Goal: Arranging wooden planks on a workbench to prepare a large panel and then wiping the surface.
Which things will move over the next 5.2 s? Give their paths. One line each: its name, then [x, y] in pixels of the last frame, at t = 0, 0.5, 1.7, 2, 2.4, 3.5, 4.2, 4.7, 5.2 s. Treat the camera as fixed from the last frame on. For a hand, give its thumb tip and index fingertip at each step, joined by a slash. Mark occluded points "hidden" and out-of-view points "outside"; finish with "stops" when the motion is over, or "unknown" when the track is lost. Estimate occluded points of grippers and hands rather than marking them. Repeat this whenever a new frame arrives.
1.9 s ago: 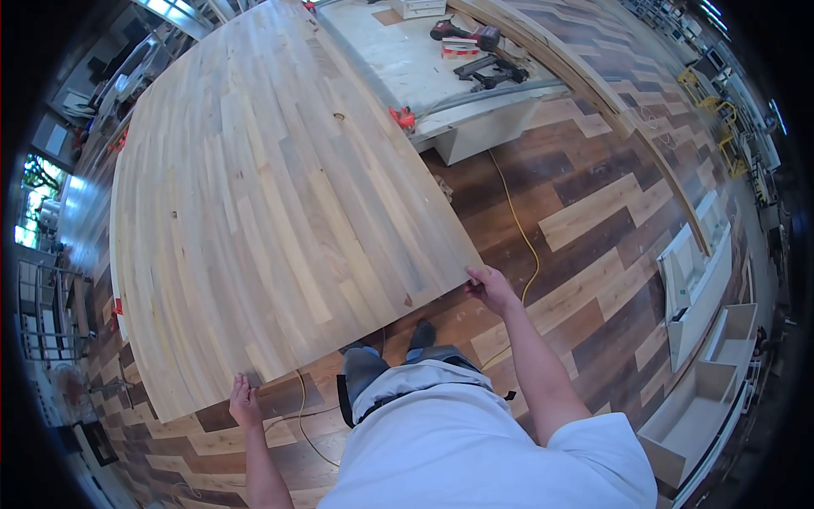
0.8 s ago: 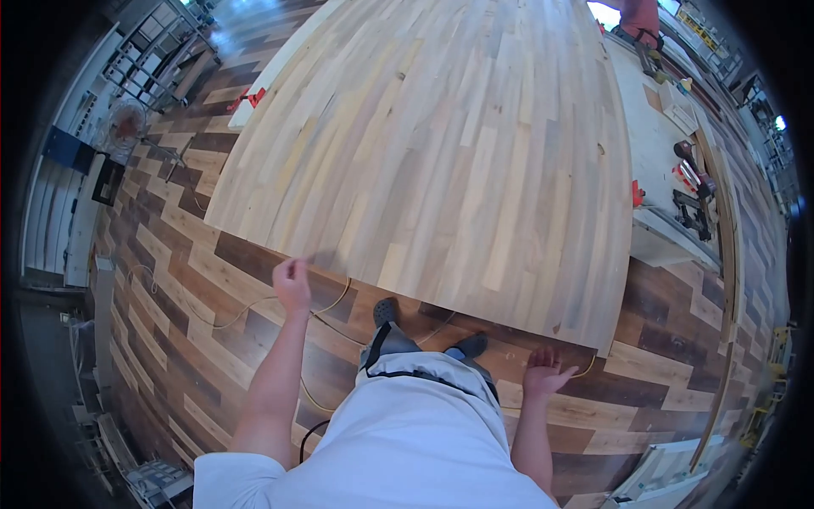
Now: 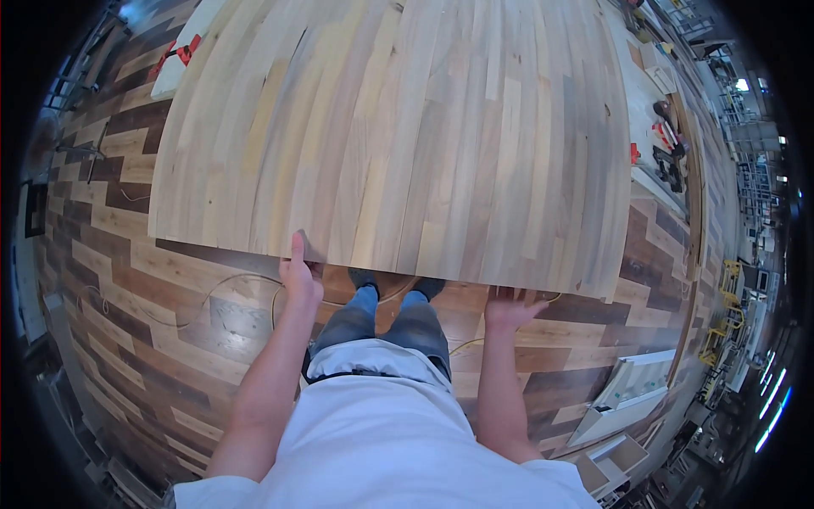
large laminated wooden panel: [413, 108] [410, 119] [436, 42] stops
left hand: [297, 242]/[297, 240] [298, 239]/[302, 239] [393, 271]/[405, 251] stops
right hand: [549, 306]/[533, 282] [541, 321]/[517, 302] [473, 263]/[464, 257] stops

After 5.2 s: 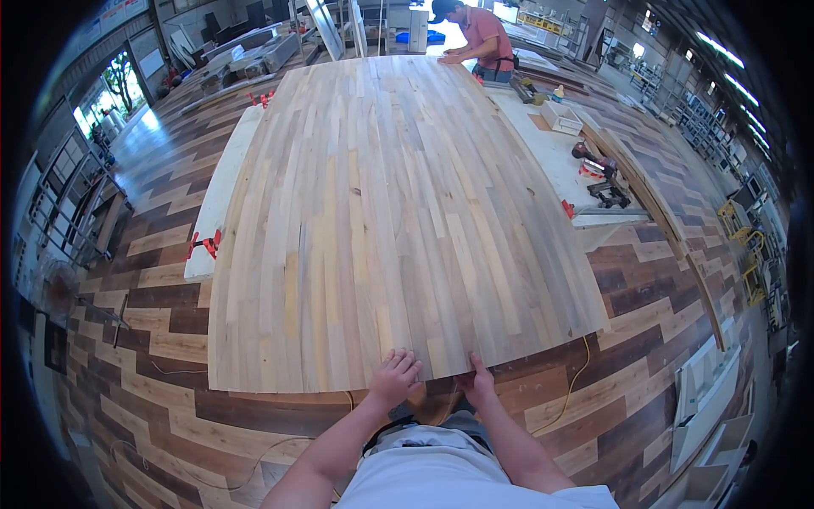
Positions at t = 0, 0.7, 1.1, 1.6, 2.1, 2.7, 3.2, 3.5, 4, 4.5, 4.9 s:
large laminated wooden panel: [392, 205] [391, 204] [390, 204] [388, 209] [388, 224] [381, 212] [378, 207] [373, 210] [378, 207] stops
right hand: [474, 357]/[468, 358] [474, 356]/[468, 358] [475, 355]/[466, 359] [475, 357]/[465, 360] [463, 368]/[455, 374] [420, 380]/[416, 384] stops

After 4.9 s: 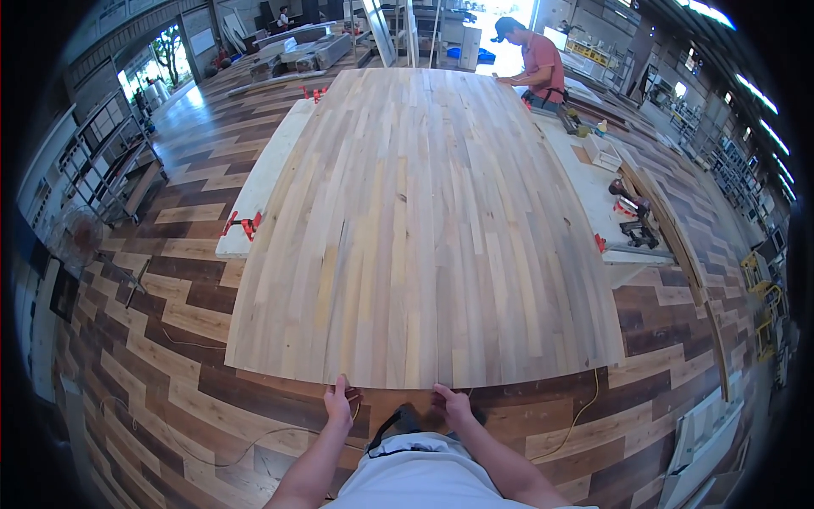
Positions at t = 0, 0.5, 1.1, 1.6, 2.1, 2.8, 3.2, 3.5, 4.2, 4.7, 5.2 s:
large laminated wooden panel: [424, 214] [423, 215] [422, 213] [425, 213] [426, 213] [426, 212] [426, 217] [425, 225] [427, 235] [426, 228] [428, 223]
left hand: [340, 377]/[343, 382] [339, 377]/[343, 382] [340, 377]/[344, 381] [340, 377]/[343, 381] [339, 377]/[343, 382] [339, 377]/[343, 381] [340, 379]/[343, 383] [337, 376]/[342, 382] [430, 394]/[431, 374] stops

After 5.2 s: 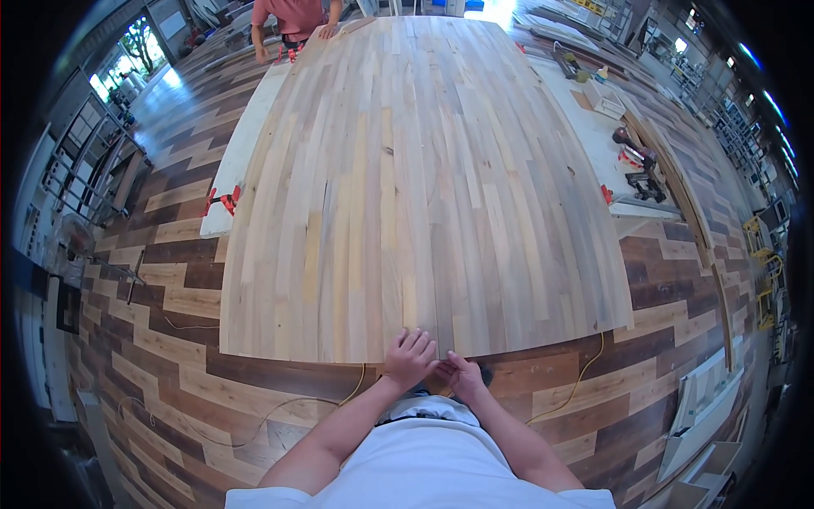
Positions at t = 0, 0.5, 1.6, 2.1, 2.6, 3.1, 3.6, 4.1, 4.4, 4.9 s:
large laminated wooden panel: [420, 176] [417, 176] [416, 201] [404, 189] [407, 177] stops
red pipe clamp with crank handle: [225, 200] [225, 200] [225, 200] [225, 200] [224, 200] [219, 198] [216, 197] [220, 200] [221, 198] [210, 193]
left hand: [436, 361]/[434, 344] [435, 365]/[433, 348] [230, 427]/[231, 424] [200, 265]/[207, 266] [220, 219]/[228, 210] [223, 220]/[222, 207] [211, 198]/[225, 210] [227, 211]/[229, 203] [217, 203]/[221, 199] [216, 214]/[216, 209]
right hand: [451, 355]/[446, 352] [448, 357]/[445, 357] [441, 349]/[457, 355] [432, 365]/[444, 364] [276, 332]/[292, 330] [213, 299]/[222, 294] [233, 360]/[242, 360] [231, 367]/[239, 366] [228, 350]/[236, 349] [197, 241]/[208, 239]

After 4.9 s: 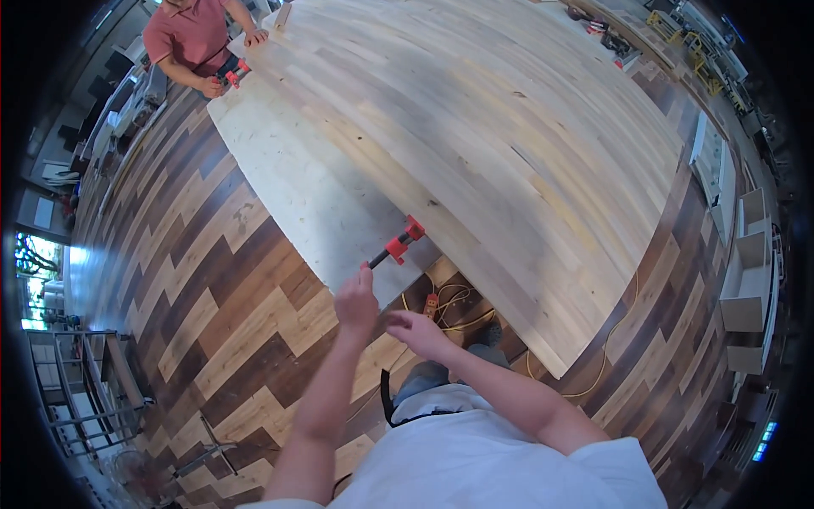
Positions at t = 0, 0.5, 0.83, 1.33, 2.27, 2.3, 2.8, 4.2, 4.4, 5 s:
red pipe clamp with crank handle: [394, 248] [397, 245] [400, 253] [390, 252] [362, 240] [362, 240] [365, 244] [384, 254] [391, 253] [394, 254]
left hand: [371, 280]/[366, 275] [354, 258]/[359, 262] [367, 262]/[363, 269] [362, 259]/[350, 263] [339, 282]/[324, 265] [341, 283]/[326, 266] [339, 288]/[327, 268] [363, 250]/[373, 267] [379, 259]/[390, 273] [375, 269]/[378, 276]
right hand: [392, 330]/[391, 316] [388, 287]/[390, 280] [358, 272]/[369, 280] [376, 265]/[357, 276] [594, 320]/[592, 314] [601, 317]/[601, 311] [641, 249]/[632, 243] [336, 261]/[366, 275] [343, 266]/[375, 277] [351, 266]/[355, 275]

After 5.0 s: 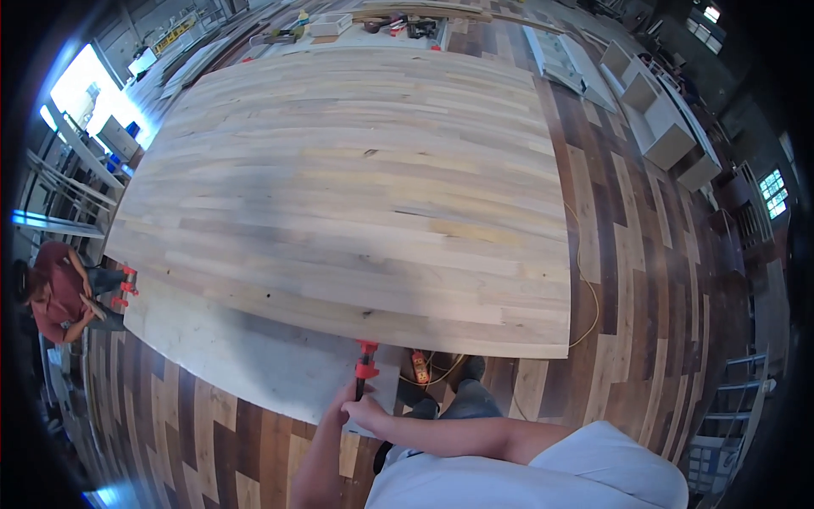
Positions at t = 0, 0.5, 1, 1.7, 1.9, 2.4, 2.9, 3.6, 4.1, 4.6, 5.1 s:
left hand: [358, 384]/[364, 387] [360, 394]/[356, 395] [363, 382]/[371, 391] [345, 389]/[353, 400] [346, 392]/[349, 403] [343, 382]/[357, 389] [357, 379]/[371, 390] [357, 377]/[376, 381] [358, 376]/[377, 377] [362, 379]/[382, 384] [388, 378]/[387, 391]
right hand: [341, 404]/[348, 406] [344, 396]/[356, 407] [350, 384]/[362, 398] [349, 386]/[364, 404] [350, 389]/[364, 403] [342, 393]/[350, 391] [326, 399]/[366, 383] [331, 405]/[364, 383] [328, 405]/[361, 383] [334, 415]/[367, 387] [350, 399]/[377, 393]

